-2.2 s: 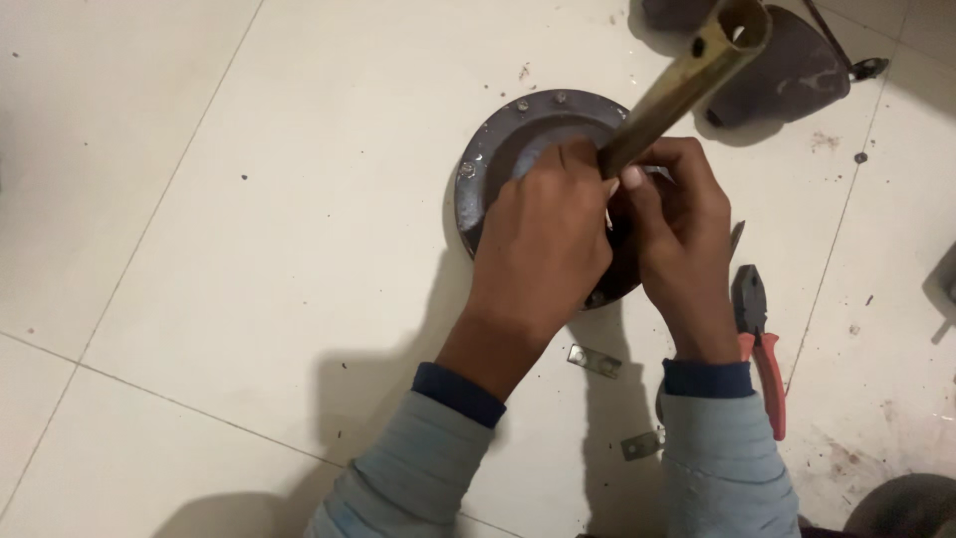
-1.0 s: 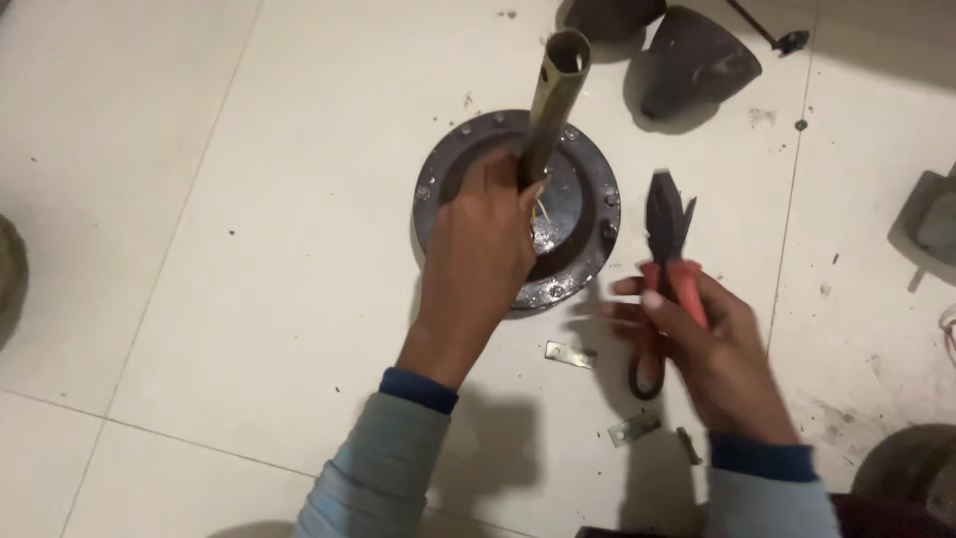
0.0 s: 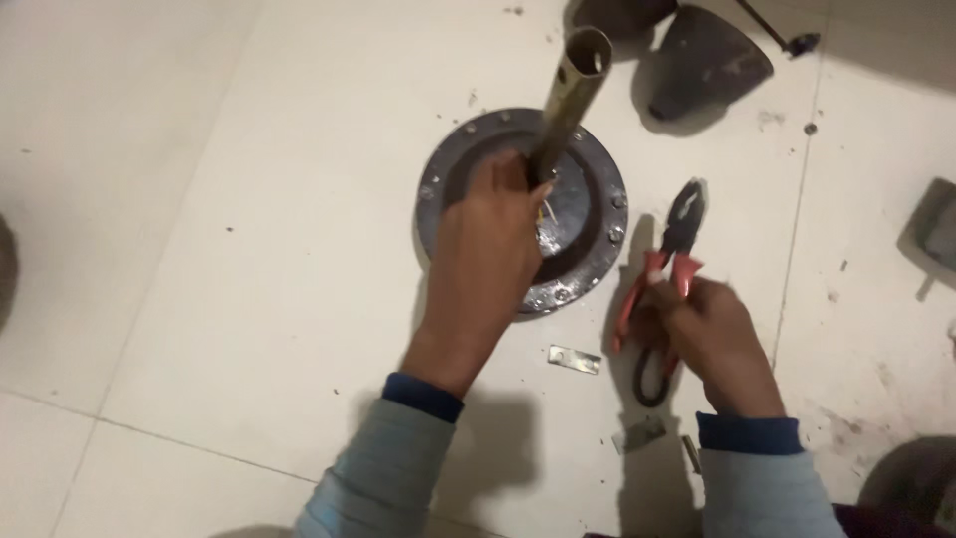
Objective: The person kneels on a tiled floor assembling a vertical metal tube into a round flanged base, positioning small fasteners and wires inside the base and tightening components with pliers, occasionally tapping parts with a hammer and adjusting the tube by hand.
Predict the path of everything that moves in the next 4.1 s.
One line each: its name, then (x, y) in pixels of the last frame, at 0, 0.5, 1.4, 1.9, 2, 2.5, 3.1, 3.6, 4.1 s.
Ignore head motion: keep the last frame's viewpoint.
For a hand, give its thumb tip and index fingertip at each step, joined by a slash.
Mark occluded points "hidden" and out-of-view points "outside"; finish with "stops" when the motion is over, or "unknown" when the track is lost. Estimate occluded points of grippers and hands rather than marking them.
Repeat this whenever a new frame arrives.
brass-coloured metal tube: (565, 115) (582, 130) (576, 137) (579, 140) (572, 140) (583, 143) (569, 142) (576, 139) (579, 142)
red-handled pliers: (671, 260) (628, 281) stops
left hand: (547, 187)/(518, 172) (542, 201)/(522, 187) (547, 199)/(520, 191) (548, 198)/(520, 194) (546, 199)/(519, 191) (547, 201)/(523, 192) (548, 198)/(519, 195) (543, 203)/(520, 188) (552, 199)/(518, 197)
right hand: (653, 272)/(637, 310) (573, 177)/(562, 175) (569, 194)/(565, 181) (569, 197)/(563, 184) (564, 195)/(573, 173) (567, 189)/(572, 181) (566, 196)/(561, 175) (573, 206)/(568, 163) (568, 196)/(557, 178)

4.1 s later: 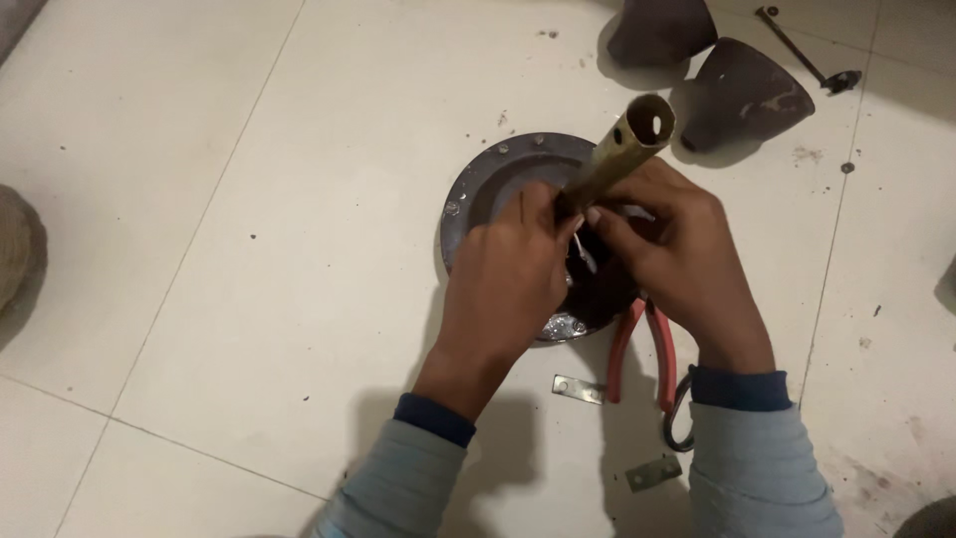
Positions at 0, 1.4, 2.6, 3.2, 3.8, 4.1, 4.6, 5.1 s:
brass-coloured metal tube: (609, 163) (615, 159) (602, 146) (620, 151) (632, 146) (624, 158) (615, 156) (641, 152)
small metal bolt: hidden hidden hidden hidden (644, 180) (929, 288) (677, 180) (613, 208)
right hand: (593, 217)/(583, 197) (597, 218)/(586, 185) (601, 213)/(610, 190) (604, 218)/(608, 182) (650, 205)/(650, 172) (835, 237)/(755, 204) (676, 185)/(680, 151) (627, 213)/(619, 192)

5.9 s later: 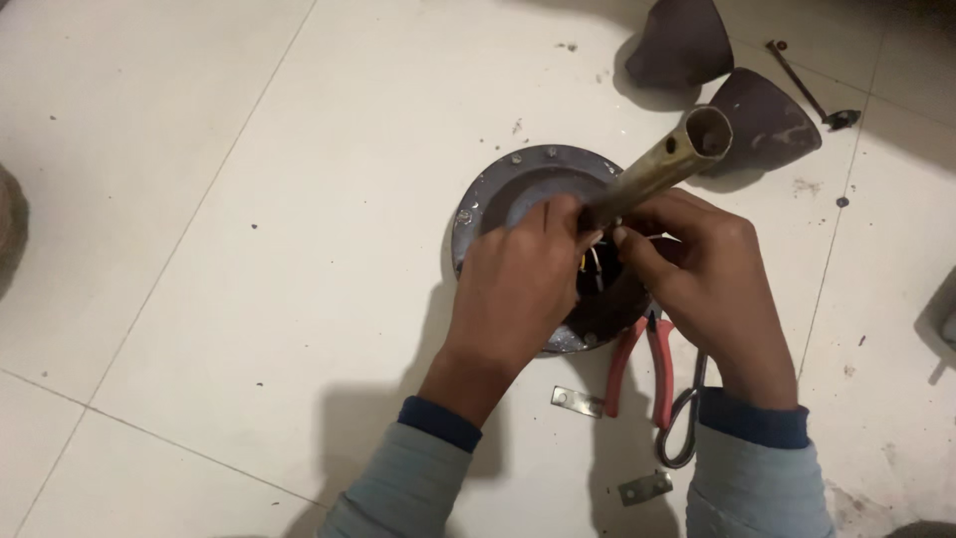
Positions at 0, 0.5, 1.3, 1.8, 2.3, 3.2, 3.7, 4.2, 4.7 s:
brass-coloured metal tube: (650, 175) (650, 172) (660, 179) (652, 175) (648, 181) (641, 152) (648, 174) (641, 163) (648, 173)
right hand: (622, 239)/(613, 213) (616, 233)/(618, 207) (635, 217)/(625, 205) (623, 224)/(616, 209) (629, 220)/(630, 204) (616, 214)/(619, 210) (639, 193)/(621, 204) (614, 217)/(614, 210) (619, 223)/(616, 200)

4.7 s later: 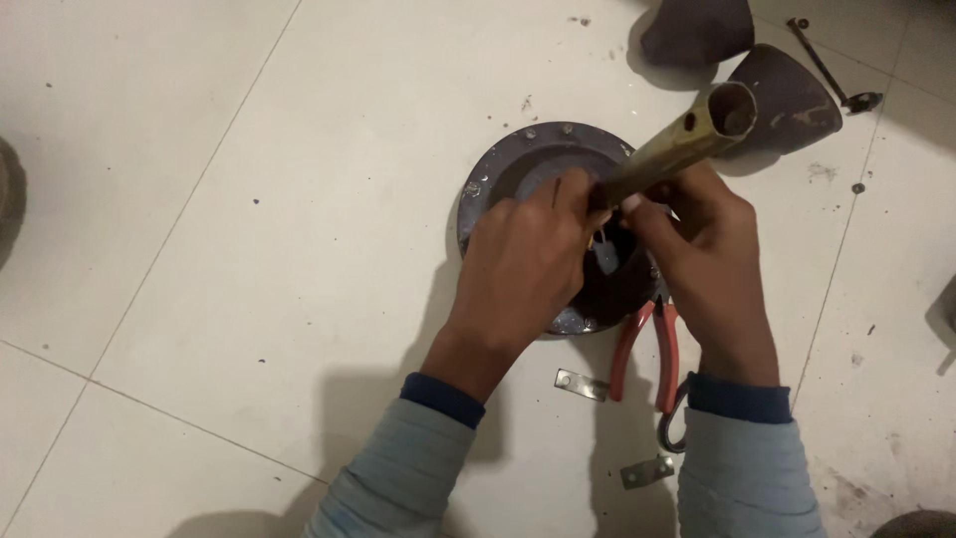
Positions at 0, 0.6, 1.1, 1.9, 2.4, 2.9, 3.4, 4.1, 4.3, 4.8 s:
brass-coloured metal tube: (666, 154) (663, 160) (666, 158) (660, 162) (660, 153) (648, 153) (656, 149) (619, 157) (627, 163) (645, 166)
small metal bolt: hidden hidden hidden hidden hidden (628, 204) (880, 168) (608, 203) (606, 203) hidden
left hand: (603, 209)/(571, 205) (602, 212)/(573, 202) (603, 210)/(574, 203) (598, 210)/(569, 200) (595, 209)/(568, 198) (591, 206)/(568, 194) (597, 207)/(570, 188) (584, 215)/(557, 202) stops
right hand: (633, 206)/(631, 182) (626, 220)/(634, 179) (622, 210)/(627, 190) (621, 223)/(629, 181) (622, 204)/(626, 185) (645, 223)/(652, 191) (891, 195)/(864, 182) (616, 217)/(609, 203) (618, 208)/(618, 196) (637, 187)/(620, 187)

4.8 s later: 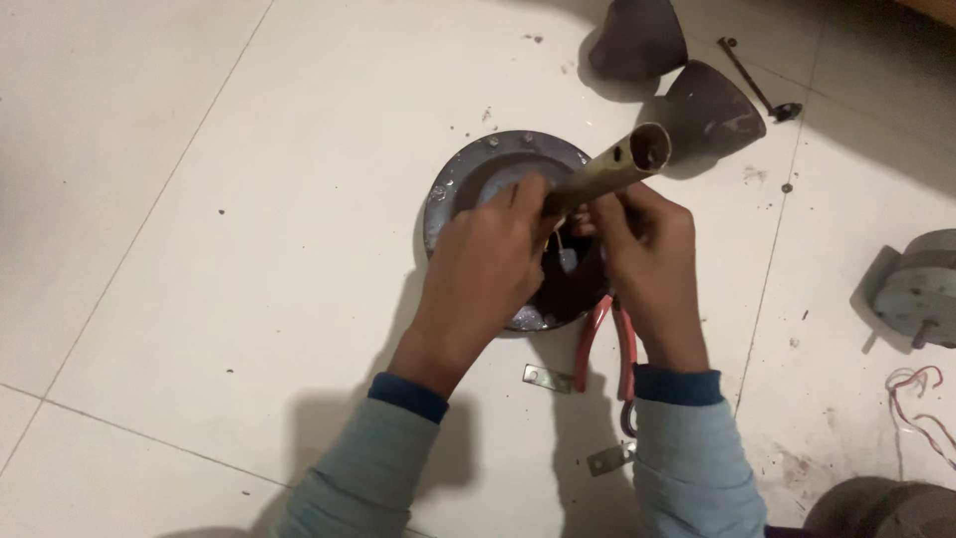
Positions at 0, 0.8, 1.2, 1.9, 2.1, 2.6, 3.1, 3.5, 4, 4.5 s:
brass-coloured metal tube: (600, 175) (601, 150) (607, 155) (592, 131) (603, 130) (605, 128) (618, 143) (624, 146) (617, 122) (630, 131)
left hand: (548, 219)/(532, 205) (551, 208)/(535, 195) (553, 209)/(540, 193) (550, 209)/(536, 184) (555, 209)/(538, 185) (556, 206)/(538, 195) (554, 206)/(540, 191) (550, 211)/(537, 196) (563, 203)/(546, 187) (559, 206)/(544, 186)

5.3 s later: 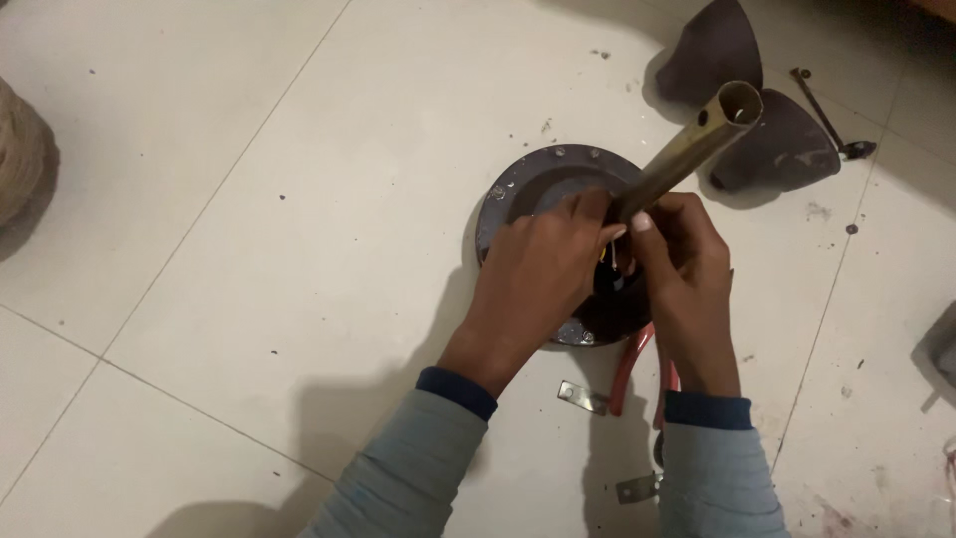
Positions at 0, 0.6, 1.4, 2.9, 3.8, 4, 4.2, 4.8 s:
brass-coloured metal tube: (680, 157) (681, 142) (692, 154) (694, 172) (644, 192) (635, 199) (633, 202) (643, 187)
red-handled pliers: (657, 330) (657, 330) (657, 330) (657, 330) (654, 324) (723, 285) (687, 273) (675, 278)
left hand: (620, 227)/(589, 216) (622, 223)/(598, 210) (618, 222)/(603, 200) (625, 227)/(606, 207) (600, 233)/(583, 210) (594, 235)/(580, 211) (591, 234)/(581, 209) (597, 232)/(577, 217)
right hand: (639, 218)/(635, 213) (638, 214)/(633, 208) (640, 215)/(633, 206) (646, 217)/(638, 207) (641, 352)/(639, 364) (706, 348)/(665, 303) (671, 356)/(634, 288) (680, 344)/(626, 302)

